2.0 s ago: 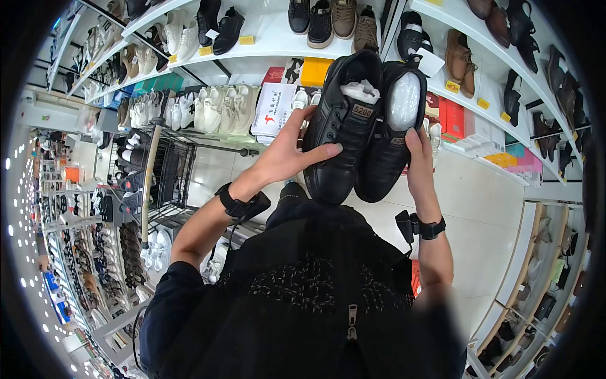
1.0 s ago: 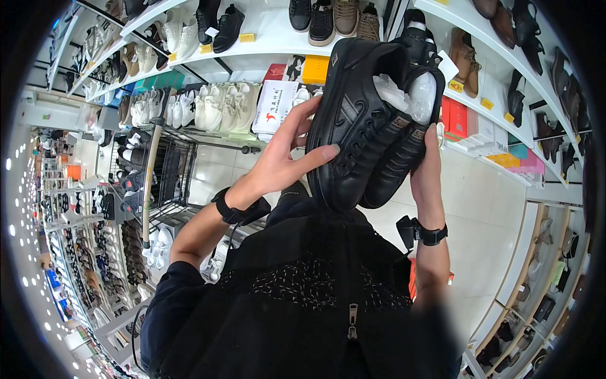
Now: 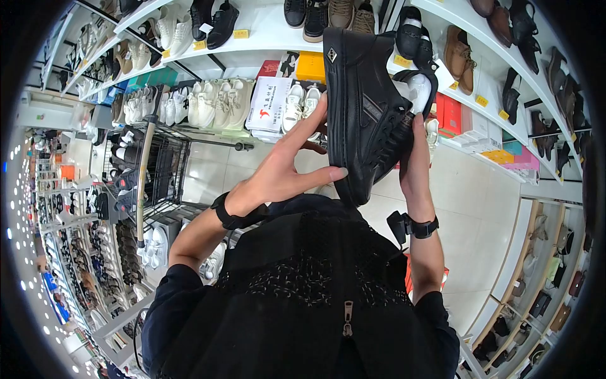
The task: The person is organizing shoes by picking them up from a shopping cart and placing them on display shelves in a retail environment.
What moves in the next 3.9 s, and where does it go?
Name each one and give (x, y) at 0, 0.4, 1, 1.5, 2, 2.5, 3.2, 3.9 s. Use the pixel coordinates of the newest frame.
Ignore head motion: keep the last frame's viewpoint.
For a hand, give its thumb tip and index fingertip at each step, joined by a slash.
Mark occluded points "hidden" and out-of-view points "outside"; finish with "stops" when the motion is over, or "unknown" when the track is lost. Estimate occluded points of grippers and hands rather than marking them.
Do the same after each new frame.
black leather sneaker: (358, 116) (337, 126) (258, 146) (221, 146) (223, 144) (229, 135) (253, 78) (236, 14)
black leather sneaker: (409, 121) (392, 124) (296, 113) (264, 105) (279, 118) (263, 118) (281, 70) (263, 25)
left hand: (339, 177)/(323, 97) (320, 147)/(304, 103) (272, 173)/(251, 137) (227, 166)/(224, 150) (207, 162)/(230, 149) (217, 149)/(228, 142) (250, 92)/(249, 78) (242, 6)/(234, 2)
right hand: (419, 115)/(401, 111) (409, 122)/(403, 110) (292, 140)/(319, 83) (271, 97)/(274, 85) (302, 76)/(280, 91) (278, 107)/(276, 112) (264, 87)/(280, 79) (254, 23)/(267, 21)

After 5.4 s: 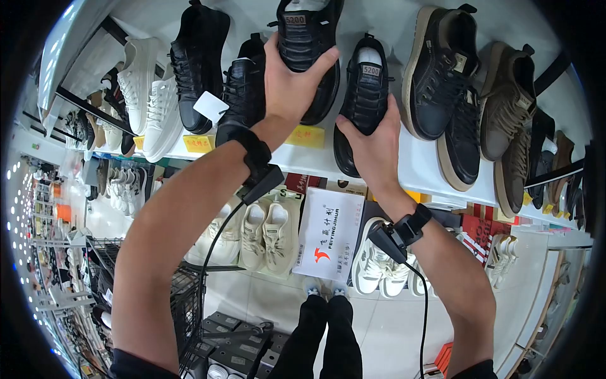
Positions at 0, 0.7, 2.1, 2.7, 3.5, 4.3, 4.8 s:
black leather sneaker: (311, 49) (308, 61) (315, 64) (303, 78) stops
wire shopping cart: (180, 308) (180, 308) (180, 308) (180, 308) (180, 308) outside outside
left hand: (338, 55)/(287, 34) (340, 70)/(279, 51) (342, 73)/(276, 48) (330, 155)/(277, 123) (200, 321)/(176, 302) outside outside
right hand: (344, 120)/(389, 96) (342, 125)/(389, 100) (353, 128)/(390, 107) (357, 127)/(386, 109) (384, 246)/(391, 214) outside outside

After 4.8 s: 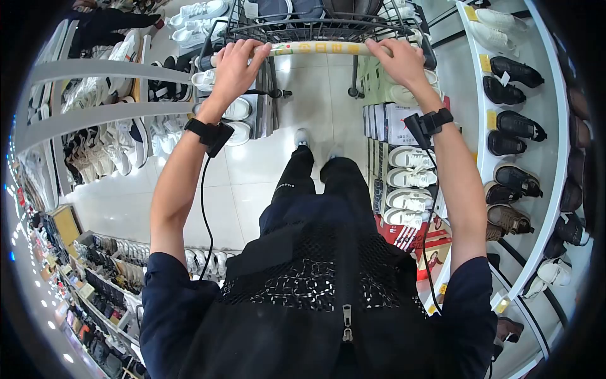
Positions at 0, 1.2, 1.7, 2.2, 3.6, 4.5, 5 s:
wire shopping cart: (317, 19) (311, 42) (321, 43) (342, 49) (333, 79) (341, 200) (341, 249)
left hand: (267, 51)/(261, 47) (276, 37)/(268, 41) (289, 39)/(278, 42) (297, 61)/(287, 62) (296, 155)/(283, 147) (299, 273)/(293, 265) (306, 312)/(302, 304)
right hand: (368, 45)/(378, 51) (375, 26)/(382, 32) (386, 25)/(394, 32) (392, 44)/(399, 51) (391, 137)/(399, 134) (377, 272)/(383, 260) (370, 307)/(373, 294)

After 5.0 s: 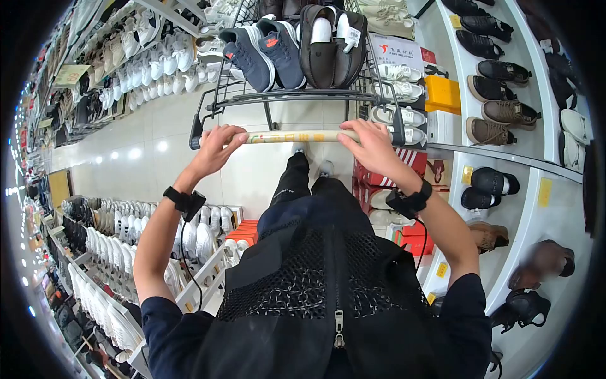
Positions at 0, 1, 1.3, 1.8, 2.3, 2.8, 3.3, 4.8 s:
dark brown loafer: (318, 47) (317, 60) (312, 56) (339, 118) (374, 283) (376, 348) (399, 360) (409, 332)
dark brown loafer: (349, 49) (349, 65) (347, 67) (397, 156) (387, 314) (372, 358) (387, 368) (403, 342)
left hand: (245, 141)/(244, 139) (321, 80)/(297, 69) (312, 64)/(304, 66) (316, 133)/(342, 111) (356, 284)/(380, 242) (359, 352)/(396, 323) (381, 357)/(412, 343) (398, 334)/(412, 323)
right hand: (342, 140)/(346, 128) (344, 85)/(372, 81) (353, 81)/(375, 82) (388, 210)/(418, 184) (354, 316)/(366, 291) (347, 355)/(362, 340) (364, 361)/(378, 360) (393, 337)/(397, 338)

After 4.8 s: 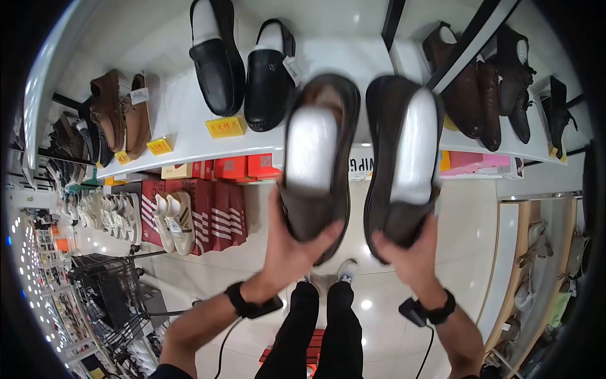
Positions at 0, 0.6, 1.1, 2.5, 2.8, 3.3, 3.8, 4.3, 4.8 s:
dark brown loafer: (317, 166) (321, 17) (317, 11) (311, 22) (311, 22) (311, 22) hidden hidden hidden
dark brown loafer: (401, 166) (372, 69) (370, 64) (367, 71) stops
left hand: (341, 211)/(293, 160) (342, 28)/(293, 9) (340, 29)/(291, 11) outside outside outside outside (78, 350)/(80, 352) (72, 319)/(75, 320)
right hand: (377, 218)/(404, 182) (358, 93)/(384, 84) (357, 83)/(394, 63) outside outside outside (66, 324)/(68, 322) (51, 297)/(53, 295) (74, 300)/(76, 293)

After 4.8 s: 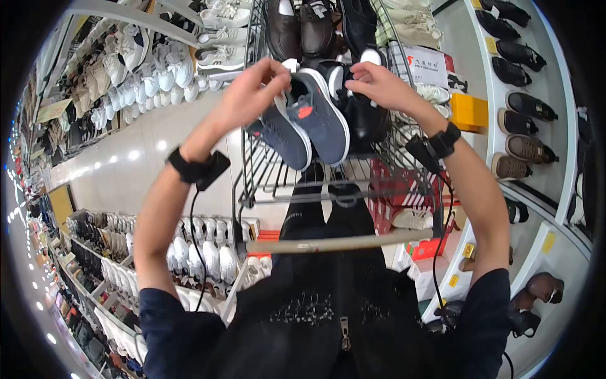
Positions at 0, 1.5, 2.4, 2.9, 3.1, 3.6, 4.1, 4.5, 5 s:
brown lace-up leather shoe: (283, 30) (308, 32) (459, 286) (442, 336) (446, 339) (465, 352) (451, 345) (424, 369) outside
brown lace-up leather shoe: (317, 27) (362, 37) (463, 323) (429, 369) (432, 370) (442, 373) (432, 362) (403, 374) outside
left hand: (285, 76)/(285, 82) (298, 24)/(303, 38) (414, 325)/(446, 282) (410, 355)/(440, 328) (416, 357)/(443, 333) (441, 365)/(465, 345) (433, 354)/(458, 341) (406, 374)/(433, 368) outside
right hand: (346, 85)/(351, 71) (390, 49)/(373, 55) (414, 346)/(459, 331) (407, 374)/(426, 370) (410, 373)/(427, 374) outside/(442, 369) (419, 369)/(428, 361) outside/(402, 369) outside

